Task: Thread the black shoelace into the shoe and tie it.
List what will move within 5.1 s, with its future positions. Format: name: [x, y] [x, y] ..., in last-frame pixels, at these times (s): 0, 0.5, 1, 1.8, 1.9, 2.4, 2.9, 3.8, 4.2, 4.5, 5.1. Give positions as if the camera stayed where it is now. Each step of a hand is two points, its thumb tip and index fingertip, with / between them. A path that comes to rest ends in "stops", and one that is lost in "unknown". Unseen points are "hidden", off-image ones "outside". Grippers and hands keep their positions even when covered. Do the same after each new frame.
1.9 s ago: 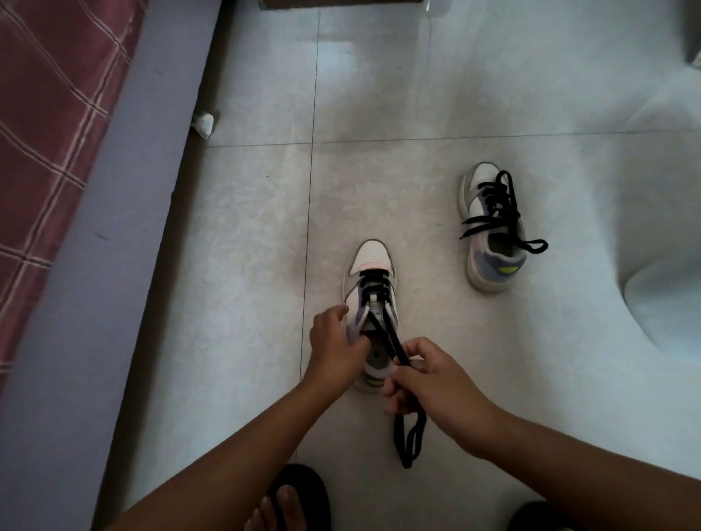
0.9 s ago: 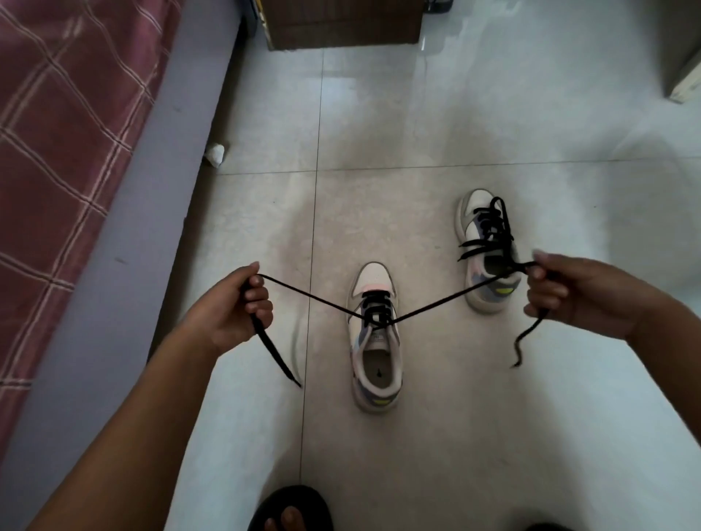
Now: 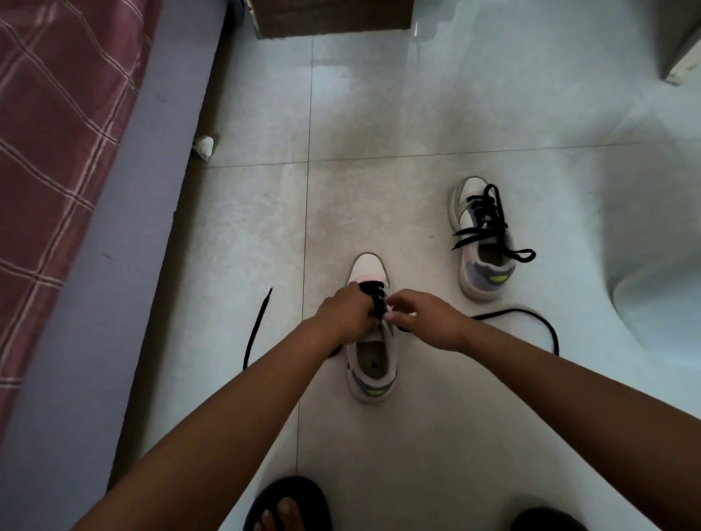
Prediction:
black shoelace: [376, 308] [375, 313] [371, 311] [371, 292] [370, 301] [371, 303] [373, 304] [372, 305] [371, 305] [370, 298] [370, 298]
left hand: [377, 317]/[373, 313] [372, 301]/[363, 314] [330, 280]/[322, 305] [117, 124]/[139, 114] [204, 195]/[231, 216] [336, 293]/[347, 296] [345, 311]/[345, 307] [352, 311]/[354, 305] [355, 312]/[355, 310] [361, 313]/[356, 318] [365, 318]/[362, 314]
right hand: [383, 318]/[387, 309] [382, 316]/[394, 325] [432, 297]/[443, 315] [693, 67]/[686, 37] [554, 171]/[547, 170] [404, 299]/[399, 301] [397, 316]/[403, 308] [400, 314]/[402, 294] [397, 316]/[391, 311] [390, 313]/[388, 316] [388, 351]/[386, 340]

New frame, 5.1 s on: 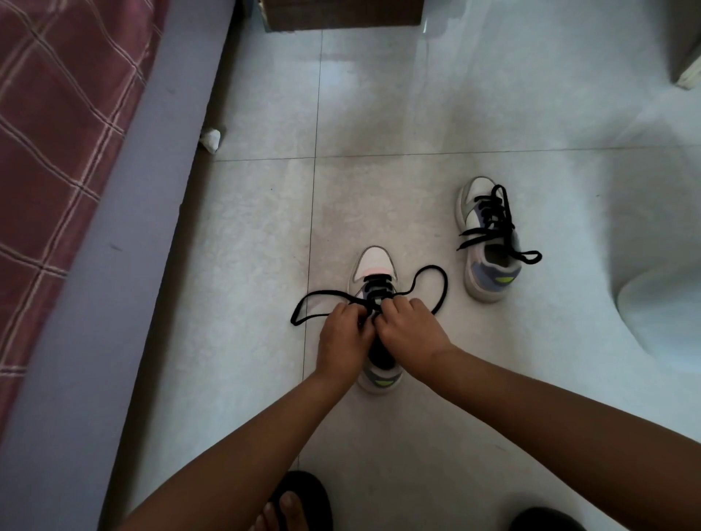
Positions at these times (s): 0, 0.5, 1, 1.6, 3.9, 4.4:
black shoelace: [377, 297] [377, 297] [377, 297] [377, 297] [377, 297] [370, 340]
left hand: [371, 315]/[367, 312] [367, 314]/[351, 302] [364, 316]/[353, 305] [377, 336]/[349, 311] [359, 313]/[352, 308] [376, 294]/[372, 302]
right hand: [393, 349]/[391, 338] [384, 337]/[382, 328] [373, 317]/[377, 320] [371, 326]/[372, 331] [394, 298]/[398, 305] [383, 299]/[389, 302]

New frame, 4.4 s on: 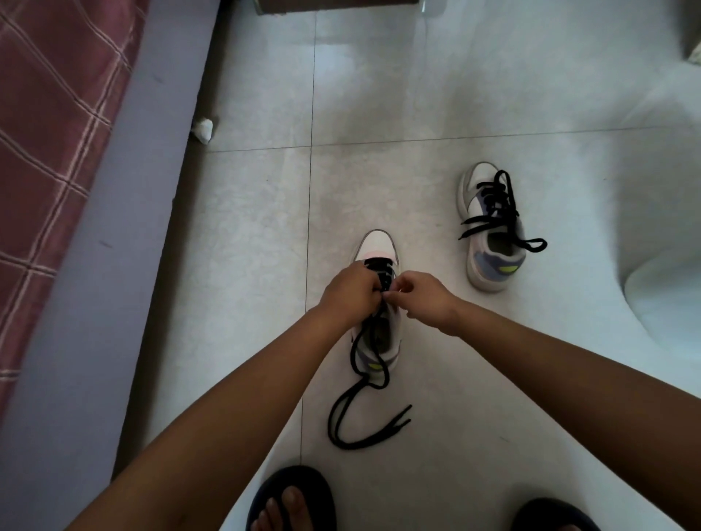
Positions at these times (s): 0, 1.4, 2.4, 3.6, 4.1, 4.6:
white sneaker: [376, 304] [373, 310] [382, 317] [385, 330] stops
black shoelace: [370, 334] [369, 357] [392, 343] [406, 355] stops
left hand: [376, 286]/[372, 294] [354, 338]/[340, 287] [412, 329]/[378, 300] [370, 286]/[366, 286] [377, 292]/[373, 298] [366, 284]/[363, 287]
right hand: [383, 292]/[389, 294] [359, 326]/[362, 333] [397, 341]/[405, 375] [392, 297]/[388, 291] [387, 291]/[386, 294] [399, 285]/[404, 288]

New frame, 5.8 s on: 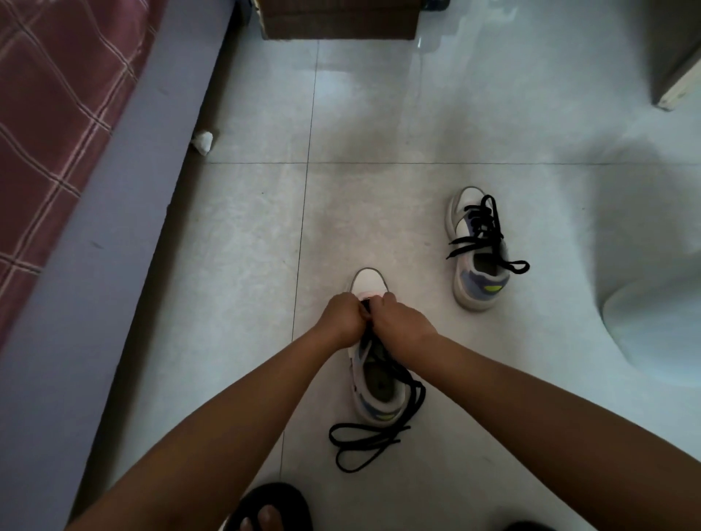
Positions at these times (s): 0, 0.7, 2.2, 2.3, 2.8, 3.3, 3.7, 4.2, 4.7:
white sneaker: [375, 345] [379, 347] [386, 358] [389, 354] [386, 366] [387, 360] [390, 352] [390, 357] [389, 359]
black shoelace: [394, 370] [395, 376] [408, 385] [406, 381] [405, 394] stops
left hand: [357, 315]/[360, 323] [371, 309]/[364, 321] [386, 335]/[382, 344] [381, 335]/[376, 345] [382, 337]/[377, 348] [383, 328]/[374, 345] [383, 332]/[380, 344] [386, 333]/[382, 344] [389, 345]/[389, 336]
right hand: [381, 321]/[373, 302] [389, 315]/[403, 327] [406, 341]/[404, 347] [407, 337]/[409, 348] [387, 341]/[403, 352] [395, 334]/[409, 345] [406, 337]/[412, 347] [403, 335]/[406, 343] [397, 354]/[398, 344]

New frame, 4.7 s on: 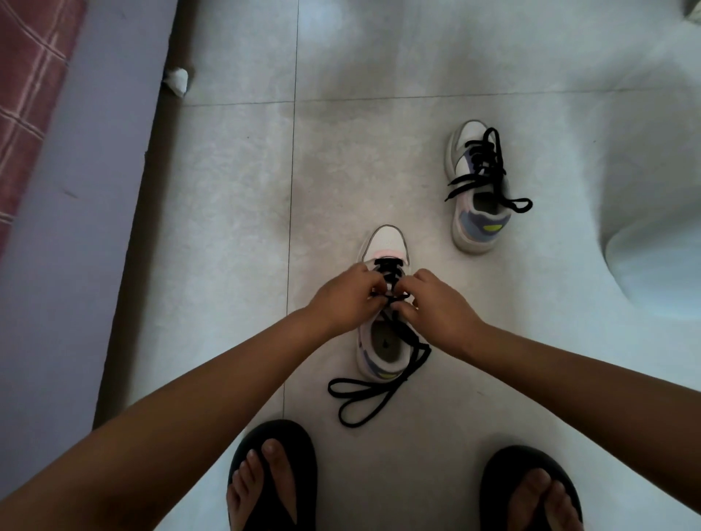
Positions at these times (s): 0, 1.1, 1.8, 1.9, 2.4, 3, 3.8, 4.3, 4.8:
white sneaker: [384, 303] [377, 287] [382, 277] [386, 280] [387, 291] [391, 301] stops
black shoelace: [404, 332] [386, 285] [401, 294] [409, 303] [410, 310] [409, 322] [410, 323] [409, 337] [405, 338]
left hand: [384, 289]/[384, 280] [372, 275]/[366, 271] [373, 271]/[368, 267] [371, 280]/[366, 276] [385, 275]/[372, 287] [382, 293]/[377, 299] [395, 334]/[371, 277] [426, 328]/[374, 260] [402, 317]/[387, 269]
right hand: [393, 297]/[393, 288] [393, 284]/[393, 277] [402, 277]/[405, 264] [409, 287]/[414, 278] [392, 279]/[409, 286] [408, 286]/[408, 299] [405, 332]/[420, 329] [413, 356]/[403, 379] [419, 321]/[425, 350]

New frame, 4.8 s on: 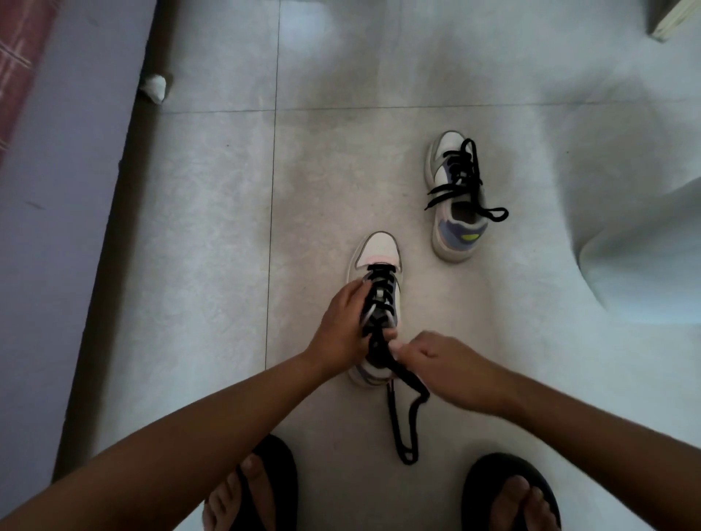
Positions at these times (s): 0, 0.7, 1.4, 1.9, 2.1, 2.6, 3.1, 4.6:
black shoelace: [384, 348] [382, 338] [399, 344] [389, 332] [382, 333] [390, 273] [379, 275] [379, 277]
left hand: [383, 326]/[368, 278] [365, 321]/[361, 312] [376, 329]/[362, 287] [388, 324]/[382, 287] [383, 319]/[378, 284] [389, 255]/[396, 263] [388, 220]/[397, 234] [283, 236]/[280, 219]
right hand: [399, 331]/[404, 360] [384, 324]/[401, 316] [385, 319]/[399, 358] [381, 339]/[384, 374] [370, 342]/[383, 359] [394, 296]/[395, 287] [370, 296]/[361, 299] [383, 280]/[392, 278]

